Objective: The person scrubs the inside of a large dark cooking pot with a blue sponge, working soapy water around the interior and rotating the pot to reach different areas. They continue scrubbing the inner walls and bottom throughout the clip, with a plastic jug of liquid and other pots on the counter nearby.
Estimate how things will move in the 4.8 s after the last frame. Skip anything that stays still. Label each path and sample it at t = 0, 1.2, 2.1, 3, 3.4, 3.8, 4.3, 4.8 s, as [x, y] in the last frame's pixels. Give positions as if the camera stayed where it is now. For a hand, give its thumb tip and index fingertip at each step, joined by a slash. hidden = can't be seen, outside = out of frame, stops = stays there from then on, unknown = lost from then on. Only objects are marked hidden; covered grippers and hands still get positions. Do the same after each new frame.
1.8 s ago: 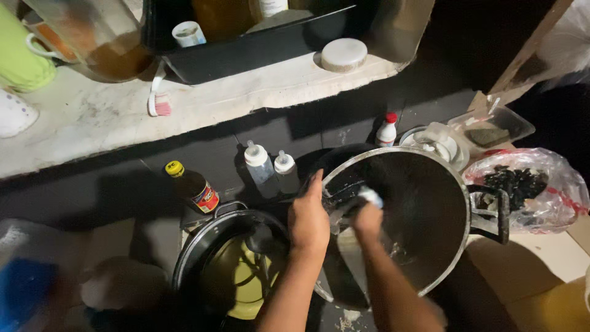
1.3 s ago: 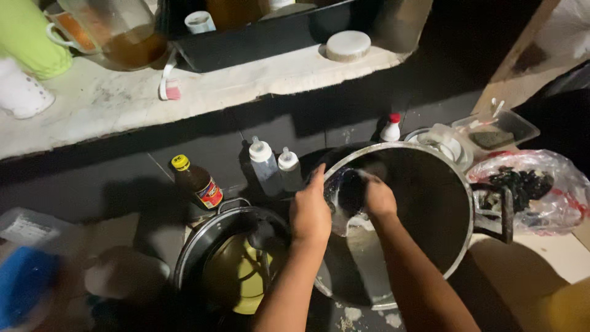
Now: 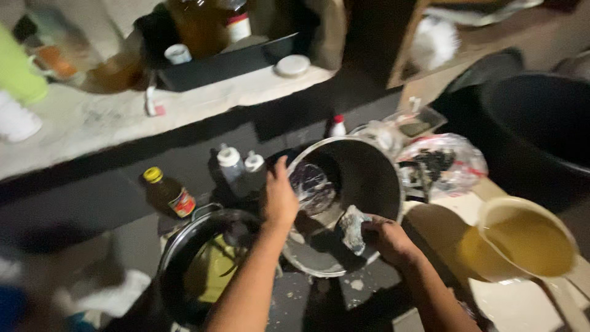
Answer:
large dark metal cooking pot: [341, 206] [348, 198] [353, 201] [335, 202] stops
soapy blue sponge: [352, 230] [429, 231] stops
steel wool scourer: hidden [431, 299] [422, 276] [302, 234] [284, 196] [286, 204] [283, 232] [301, 251]
left hand: [284, 188]/[282, 157] [350, 220]/[350, 189] [364, 258]/[356, 228] [261, 221]/[277, 236] [266, 224]/[275, 237] [264, 226]/[274, 239] [264, 228]/[275, 245] [263, 223]/[273, 238]
right hand: [366, 223]/[355, 216] [434, 238]/[424, 241] [425, 295]/[427, 262] [300, 233]/[298, 226] [288, 190]/[281, 185] [287, 205]/[282, 212] [284, 227]/[281, 224] [297, 245]/[299, 240]

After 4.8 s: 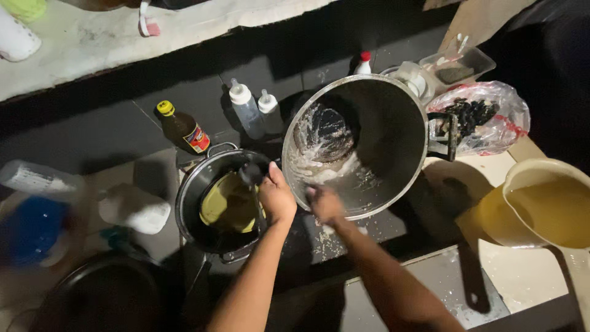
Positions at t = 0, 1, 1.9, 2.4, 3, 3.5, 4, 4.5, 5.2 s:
steel wool scourer: [313, 195] [392, 172] [322, 202] [327, 202] [354, 93] [330, 93] [372, 82] [371, 84] [422, 97]
left hand: [273, 163]/[282, 179] [273, 155]/[278, 172] [270, 160]/[275, 175] [273, 157]/[280, 173] [277, 155]/[284, 172] [295, 159]/[261, 138] [300, 123]/[314, 89] stops
right hand: [308, 189]/[311, 184] [378, 185]/[381, 176] [326, 208]/[329, 203] [332, 210]/[333, 205] [362, 69]/[344, 70] [341, 67]/[325, 74] [384, 61]/[366, 63] [371, 73]/[363, 75] [412, 90]/[410, 74]

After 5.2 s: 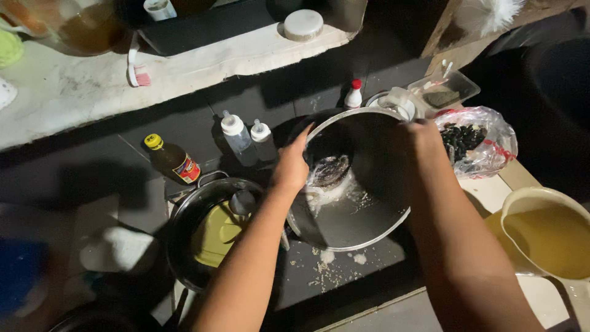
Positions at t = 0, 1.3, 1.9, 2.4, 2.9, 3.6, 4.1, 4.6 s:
steel wool scourer: [415, 127] [410, 143] [402, 136] [396, 137] [303, 215] [304, 217] [304, 210] [369, 198]
left hand: [298, 159]/[310, 123] [300, 155]/[312, 121] [300, 153]/[311, 122] [300, 151]/[311, 121] [297, 152]/[309, 122] [299, 147]/[308, 124] [297, 157]/[307, 126] [299, 150]/[313, 112]
right hand: [405, 121]/[402, 105] [430, 123]/[427, 116] [411, 162]/[395, 146] [397, 164]/[389, 150] [314, 212]/[312, 199] [302, 218]/[298, 207] [300, 216]/[296, 207] [368, 213]/[366, 209]

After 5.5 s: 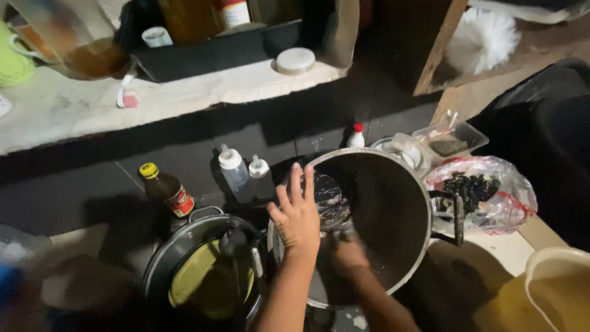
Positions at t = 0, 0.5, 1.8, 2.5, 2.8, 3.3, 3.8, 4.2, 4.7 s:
steel wool scourer: [344, 237] [357, 230] [324, 251] [327, 255] [323, 257] [345, 234] [356, 229] [350, 237] [330, 251]
right hand: [332, 244]/[334, 234] [347, 236]/[348, 234] [324, 253]/[326, 253] [332, 258]/[339, 257] [315, 252]/[319, 246] [339, 241]/[341, 238] [350, 234]/[360, 223] [341, 248]/[345, 240] [324, 255]/[323, 249]

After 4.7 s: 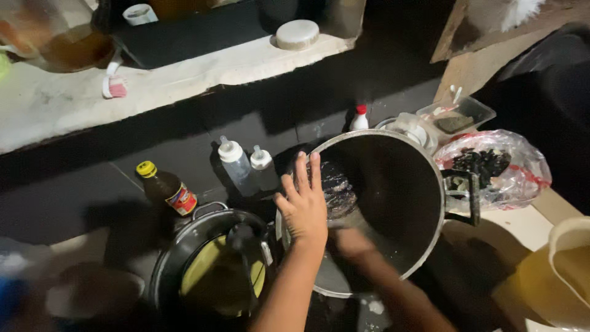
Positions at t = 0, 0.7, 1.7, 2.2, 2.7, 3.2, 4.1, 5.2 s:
steel wool scourer: [337, 236] [370, 209] [348, 200] [336, 205] [328, 200] [335, 185] [326, 201] [331, 164]
right hand: [332, 241]/[331, 234] [364, 218]/[364, 219] [345, 209]/[344, 207] [330, 214]/[331, 203] [309, 211]/[311, 201] [329, 194]/[328, 192] [322, 208]/[321, 201] [327, 167]/[322, 159]

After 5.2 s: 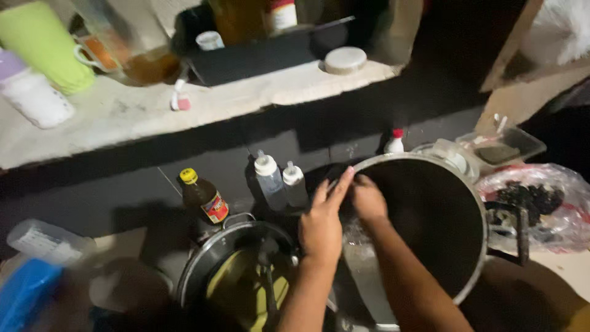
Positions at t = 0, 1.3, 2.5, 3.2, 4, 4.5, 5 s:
large dark metal cooking pot: [403, 240] [402, 236] [397, 236] [395, 237] [390, 234] [398, 231] [402, 235]
steel wool scourer: [360, 184] hidden [380, 235] [344, 251] [404, 250] [359, 262] hidden
right hand: [357, 188]/[352, 179] [327, 206]/[331, 194] [371, 239]/[376, 239] [342, 261]/[340, 249] [394, 261]/[394, 262] [366, 273]/[365, 264] [324, 248]/[329, 242]

